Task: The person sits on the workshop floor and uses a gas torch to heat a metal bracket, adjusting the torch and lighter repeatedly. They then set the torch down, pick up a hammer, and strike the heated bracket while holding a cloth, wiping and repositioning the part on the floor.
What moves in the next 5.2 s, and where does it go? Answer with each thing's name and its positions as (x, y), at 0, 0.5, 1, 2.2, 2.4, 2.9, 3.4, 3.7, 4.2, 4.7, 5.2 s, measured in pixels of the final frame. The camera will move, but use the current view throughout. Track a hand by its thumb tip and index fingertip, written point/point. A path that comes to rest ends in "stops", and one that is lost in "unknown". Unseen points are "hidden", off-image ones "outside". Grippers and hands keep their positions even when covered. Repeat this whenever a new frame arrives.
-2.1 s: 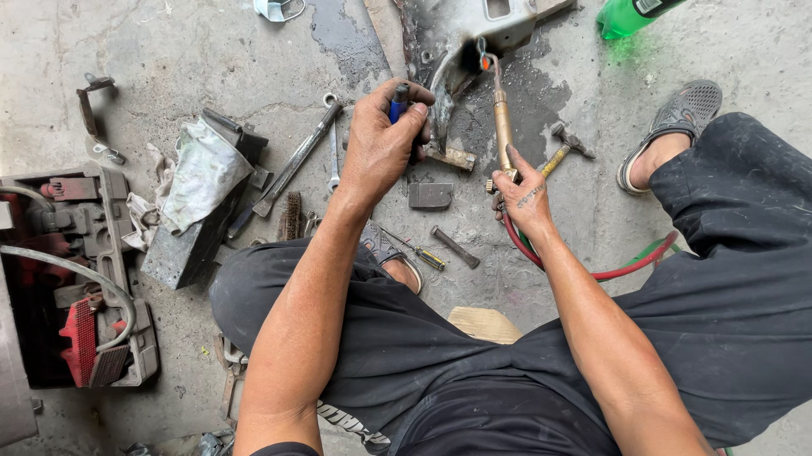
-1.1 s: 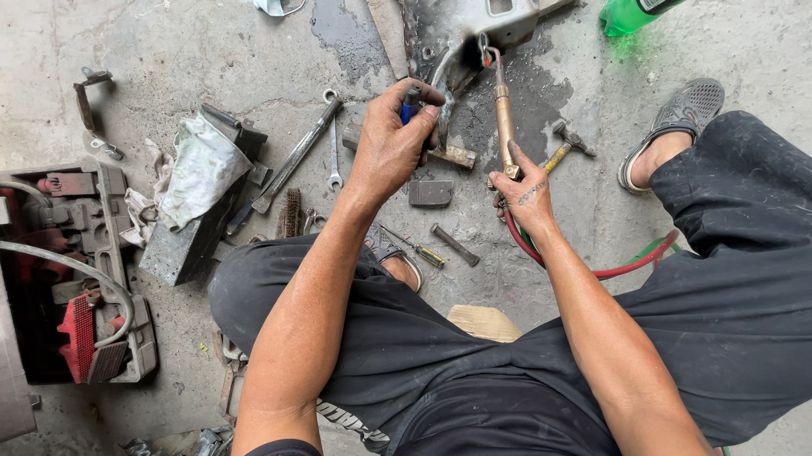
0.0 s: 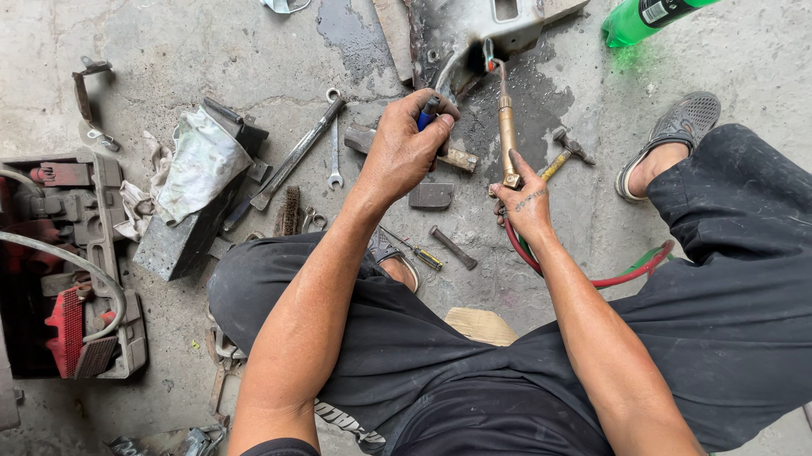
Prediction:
brass gas torch: (507, 137) (491, 136) (490, 144) (488, 134) (495, 139) (497, 138) (493, 145) (491, 147) (490, 135) stops
blue lighter: (428, 114) (410, 131) (413, 133) (411, 131) (422, 134) (422, 127) (418, 134) (417, 130) (415, 134) (417, 136) (421, 139)
left hand: (450, 118)/(454, 121) (430, 137)/(435, 139) (433, 137)/(438, 140) (431, 137)/(436, 139) (442, 140)/(445, 140) (442, 131)/(447, 133) (439, 141)/(441, 141) (438, 135)/(442, 137) (436, 138)/(440, 140) (438, 140)/(438, 142) (442, 143)/(439, 149)
right hand: (493, 189)/(513, 149) (476, 191)/(494, 149) (477, 196)/(496, 155) (474, 189)/(494, 147) (480, 191)/(499, 150) (482, 191)/(502, 149) (479, 197)/(498, 157) (478, 198)/(497, 160) (476, 188)/(496, 146) stops

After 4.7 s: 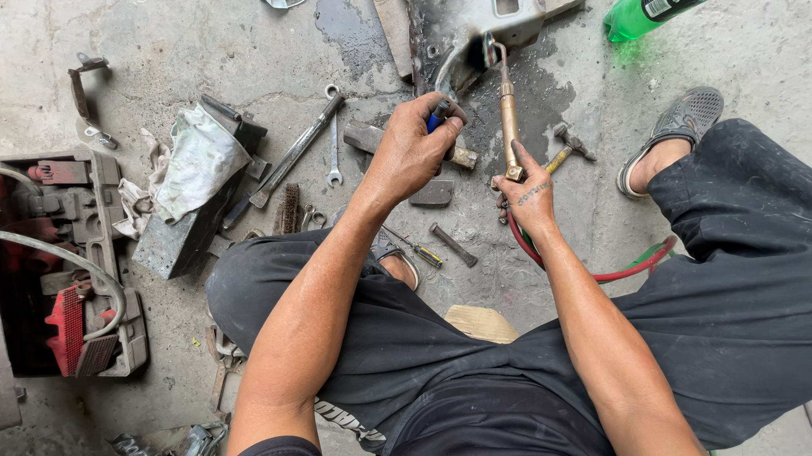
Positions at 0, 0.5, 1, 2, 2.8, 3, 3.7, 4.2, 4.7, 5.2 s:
left hand: (458, 121)/(458, 125) (462, 126)/(459, 132) (455, 118)/(455, 120) (456, 120)/(459, 123) (464, 105)/(464, 113) (463, 115)/(463, 122) (464, 114)/(464, 117) (464, 119)/(464, 123) (462, 122)/(462, 128) (468, 126)/(466, 131)

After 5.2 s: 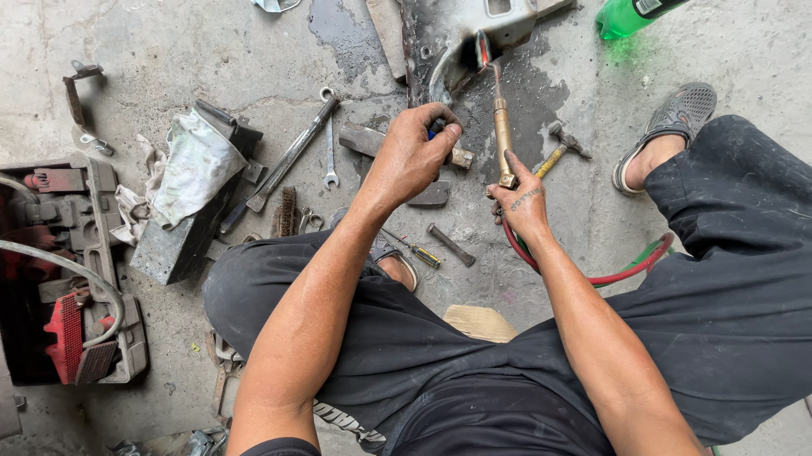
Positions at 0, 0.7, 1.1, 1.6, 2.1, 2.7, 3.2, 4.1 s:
blue lighter: (435, 129) (438, 136) (447, 141) (434, 135) (440, 134) (437, 134) (438, 132) (391, 104)
left hand: (457, 127)/(455, 133) (458, 136)/(454, 138) (467, 141)/(461, 141) (457, 134)/(451, 135) (460, 132)/(454, 133) (458, 134)/(453, 135) (459, 131)/(452, 133) (417, 88)/(421, 96)

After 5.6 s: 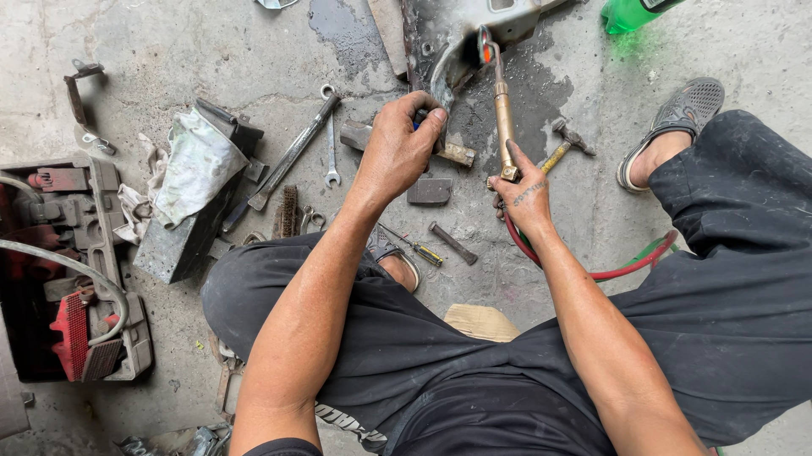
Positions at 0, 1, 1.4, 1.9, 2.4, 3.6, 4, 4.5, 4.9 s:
blue lighter: (419, 120) (430, 121) (428, 126) (435, 130) (462, 162) hidden hidden (477, 224) (479, 226)
left hand: (442, 112)/(436, 116) (453, 114)/(446, 122) (451, 119)/(444, 124) (457, 126)/(450, 131) (475, 166)/(467, 164) (476, 205)/(475, 203) (482, 175)/(485, 178) (491, 180)/(498, 181) (491, 186)/(500, 184)
right hand: (490, 181)/(509, 140) (492, 186)/(510, 146) (490, 178)/(508, 135) (493, 188)/(511, 148) (492, 177)/(511, 134) (487, 184)/(505, 138) (490, 168)/(510, 123) (498, 183)/(515, 144) (498, 186)/(515, 148)

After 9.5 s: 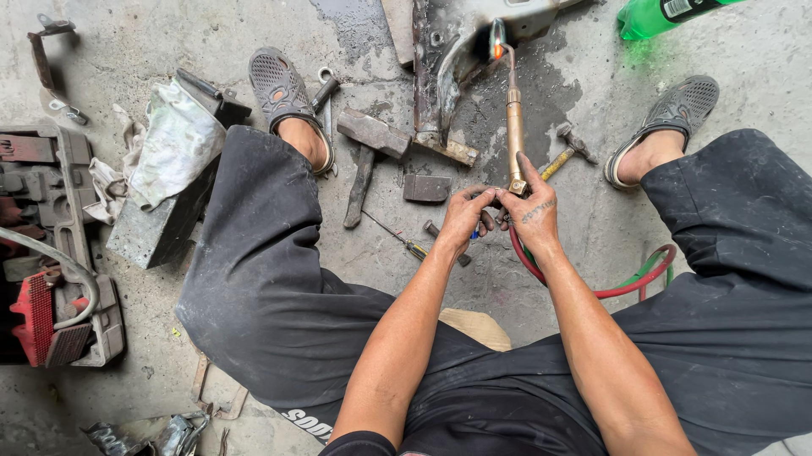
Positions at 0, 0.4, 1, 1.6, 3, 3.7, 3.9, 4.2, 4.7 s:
brass gas torch: (515, 134) (515, 141) (515, 137) (516, 125) (515, 138) (513, 141) (515, 136) (517, 188) (454, 255)
left hand: (491, 190)/(499, 192) (491, 193)/(498, 194) (491, 191)/(497, 191) (490, 185)/(496, 183) (491, 192)/(499, 192) (491, 194)/(498, 194) (494, 193)/(502, 189) (519, 258)/(516, 244) (500, 296)/(497, 283)
right hand: (500, 191)/(520, 152) (499, 194)/(520, 156) (499, 191)/(519, 152) (500, 183)/(522, 143) (499, 191)/(521, 154) (500, 195)/(519, 158) (500, 192)/(522, 154) (526, 244)/(531, 211) (495, 290)/(478, 264)

